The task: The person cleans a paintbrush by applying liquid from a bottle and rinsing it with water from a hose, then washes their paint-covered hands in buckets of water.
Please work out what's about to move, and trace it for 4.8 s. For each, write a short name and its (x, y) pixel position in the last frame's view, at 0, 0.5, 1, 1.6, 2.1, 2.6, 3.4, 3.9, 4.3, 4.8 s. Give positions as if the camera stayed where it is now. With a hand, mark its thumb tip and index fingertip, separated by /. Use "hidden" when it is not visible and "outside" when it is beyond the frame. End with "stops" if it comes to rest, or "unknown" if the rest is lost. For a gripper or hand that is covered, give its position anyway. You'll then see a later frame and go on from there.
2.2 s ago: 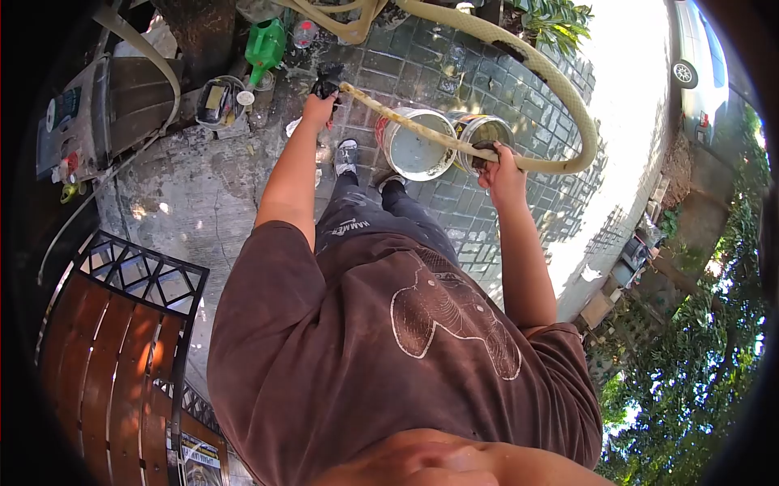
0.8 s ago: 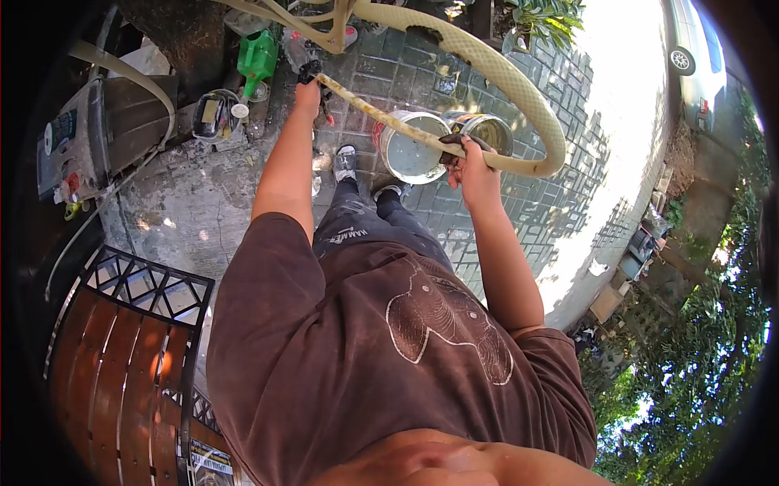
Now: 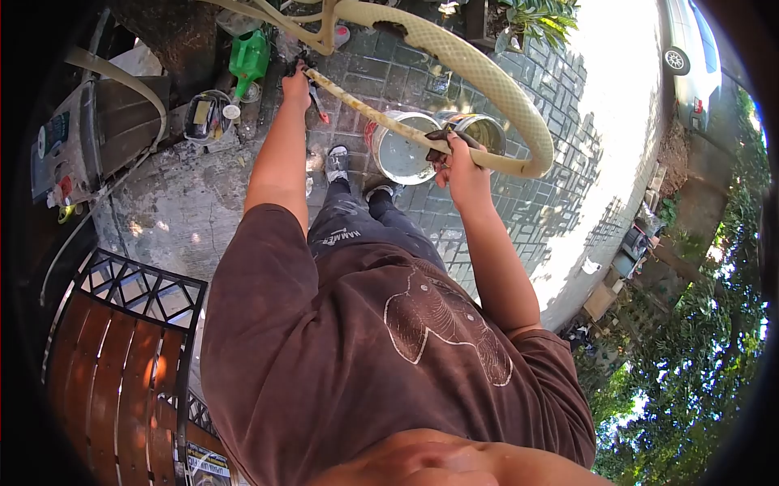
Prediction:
paintbrush with black and orange handle: (310, 87) (309, 80) (312, 80) (305, 71) (298, 73) (310, 75) (303, 72) (304, 82) (304, 90) (300, 91)
long beige garden hose: (499, 164) (495, 164) (487, 167) (480, 170) (481, 183) (479, 184) (476, 179) (474, 181) (469, 186) (464, 185)
left hand: (300, 60)/(307, 65) (274, 63)/(303, 52) (275, 60)/(299, 48) (299, 60)/(300, 59) (293, 67)/(292, 69) (298, 64)/(297, 64) (291, 64)/(297, 60) (298, 74)/(293, 72) (294, 75)/(286, 74) (291, 70)/(287, 73)
right hand: (454, 133)/(440, 143) (446, 133)/(432, 142) (438, 142)/(427, 147) (432, 143)/(417, 153) (432, 158)/(415, 165) (430, 157)/(414, 164) (425, 151)/(409, 157) (423, 154)/(410, 160) (421, 161)/(406, 166) (413, 161)/(402, 166)

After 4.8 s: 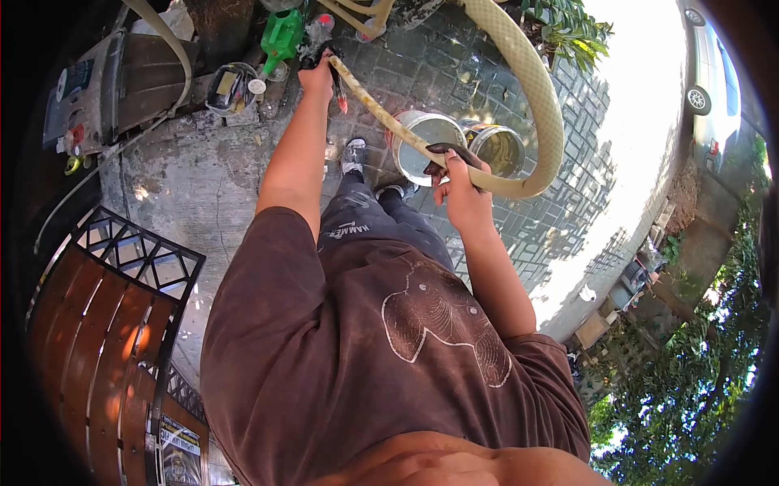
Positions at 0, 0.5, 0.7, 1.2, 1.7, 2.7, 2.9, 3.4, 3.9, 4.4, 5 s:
paintbrush with black and orange handle: (333, 73) (332, 71) (330, 72) (327, 66) (330, 65) (303, 91) (299, 92) (299, 93) (300, 91) (305, 95) (306, 83)
long beige garden hose: (497, 185) (501, 183) (500, 183) (498, 182) (501, 186) (480, 195) (474, 195) (472, 195) (467, 199) (463, 200) (464, 193)
left hand: (328, 50)/(323, 53) (317, 50)/(318, 55) (315, 50)/(317, 52) (324, 51)/(320, 55) (309, 52)/(322, 50) (268, 79)/(289, 68) (265, 80)/(287, 70) (280, 78)/(284, 83) (283, 76)/(287, 73) (286, 76)/(297, 71) (296, 69)/(301, 68)
right hand: (449, 152)/(436, 156) (452, 150)/(439, 153) (451, 151)/(438, 155) (452, 150)/(437, 153) (455, 153)/(440, 159) (432, 166)/(417, 167) (426, 167)/(410, 169) (422, 166)/(409, 170) (417, 170)/(403, 173) (414, 172)/(398, 174) (413, 165)/(400, 167)

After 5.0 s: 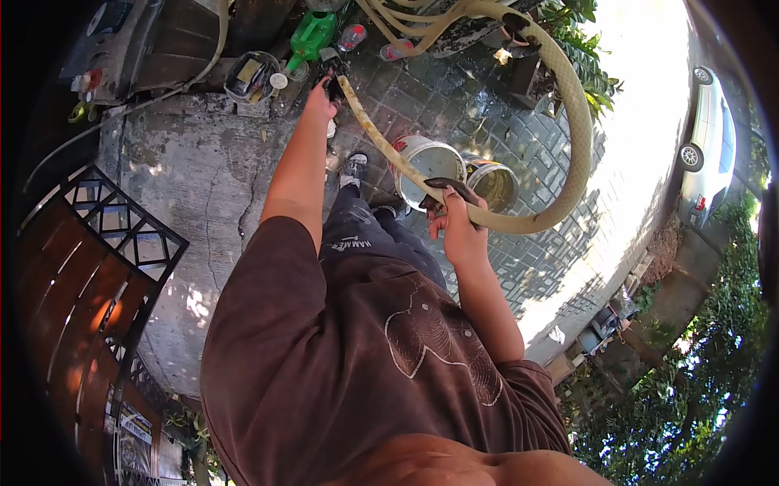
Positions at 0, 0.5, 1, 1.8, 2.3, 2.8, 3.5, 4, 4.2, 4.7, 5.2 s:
paintbrush with black and orange handle: (335, 89) (336, 86) (347, 90) (275, 195) (311, 214) (419, 217) (293, 329) (221, 361) (185, 342) (96, 208) (184, 98)
long beige garden hose: (493, 221) (491, 217) (489, 213) (458, 198) (462, 224) (130, 126) stops
left hand: (328, 72)/(334, 72) (332, 68)/(335, 69) (334, 66)/(332, 66) (274, 166)/(280, 160) (331, 187)/(335, 182) (456, 218)/(451, 202) (279, 351)/(266, 337) (191, 383)/(187, 370) (156, 366)/(153, 356) (56, 258)/(63, 239) unknown
right hand: (448, 188)/(433, 188) (446, 182)/(433, 182) (456, 176)/(444, 174) (485, 190)/(489, 193) (483, 223)/(489, 225) (480, 219)/(490, 217) (466, 328)/(365, 330) (197, 358)/(191, 344) (184, 387)/(176, 373) (80, 249)/(85, 241) (159, 129)/(176, 135)

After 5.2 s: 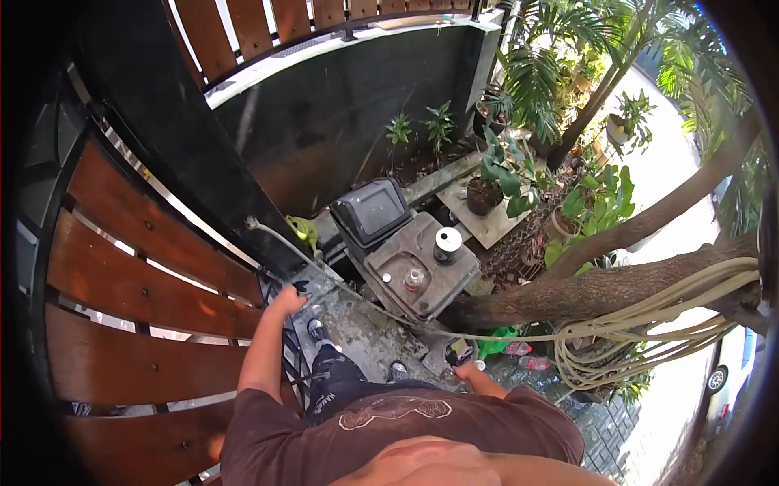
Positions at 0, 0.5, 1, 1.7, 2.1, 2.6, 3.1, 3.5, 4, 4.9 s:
paintbrush with black and orange handle: (460, 356) (464, 373) (455, 361) (445, 274) (434, 268) stops
left hand: (310, 298)/(304, 292) (243, 236)/(238, 225) (260, 225)/(257, 220) (256, 240)/(251, 234) (257, 241)/(256, 232) (314, 255)/(318, 244) (332, 266)/(326, 268) (360, 257)/(383, 267) (405, 342)/(408, 349) (478, 316)/(500, 345)
right hand: (451, 368)/(460, 379) (461, 373)/(465, 384) (451, 358)/(458, 368) (442, 274)/(444, 285) (432, 268)/(440, 277) (441, 266)/(451, 265) (447, 348)/(467, 341) (457, 408)/(474, 407) (451, 401)/(457, 396) (486, 361)/(487, 352)

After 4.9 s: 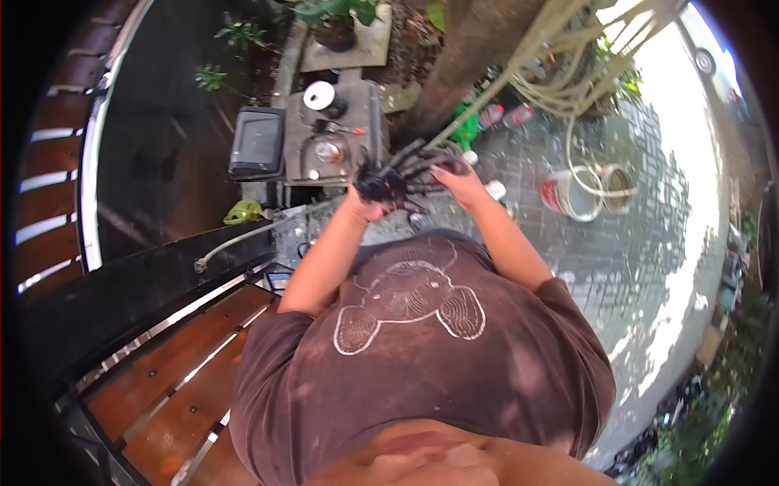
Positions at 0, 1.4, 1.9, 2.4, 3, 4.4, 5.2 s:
left hand: (358, 144)/(423, 144) (392, 178)/(408, 190) (414, 195)/(433, 158) (448, 216)/(429, 179) (427, 225)/(419, 190) (298, 289)/(311, 257) (298, 295)/(312, 265)
right hand: (434, 168)/(428, 157) (434, 175)/(433, 174) (465, 161)/(460, 150) (463, 155)/(483, 130) (421, 167)/(434, 128) (415, 191)/(416, 188) (380, 163)/(351, 201)

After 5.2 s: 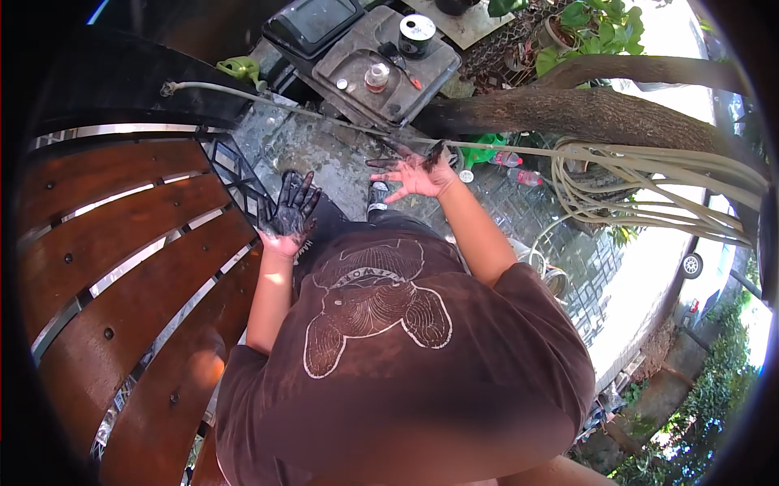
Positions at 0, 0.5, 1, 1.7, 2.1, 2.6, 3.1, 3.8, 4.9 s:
left hand: (259, 193)/(297, 172) (251, 162)/(246, 160) (255, 158)/(241, 160) (297, 161)/(287, 156) (316, 156)/(315, 157) (284, 165)/(262, 156) (271, 181)/(254, 171) (322, 138)/(311, 117) (456, 228)/(467, 204)
right hand: (446, 134)/(385, 141) (427, 160)/(413, 165) (467, 242)/(469, 245) (465, 241)/(468, 245) (458, 224)/(462, 225) (463, 235)/(465, 236) (470, 236)/(473, 238) (442, 268)/(441, 272) (419, 315)/(423, 317)

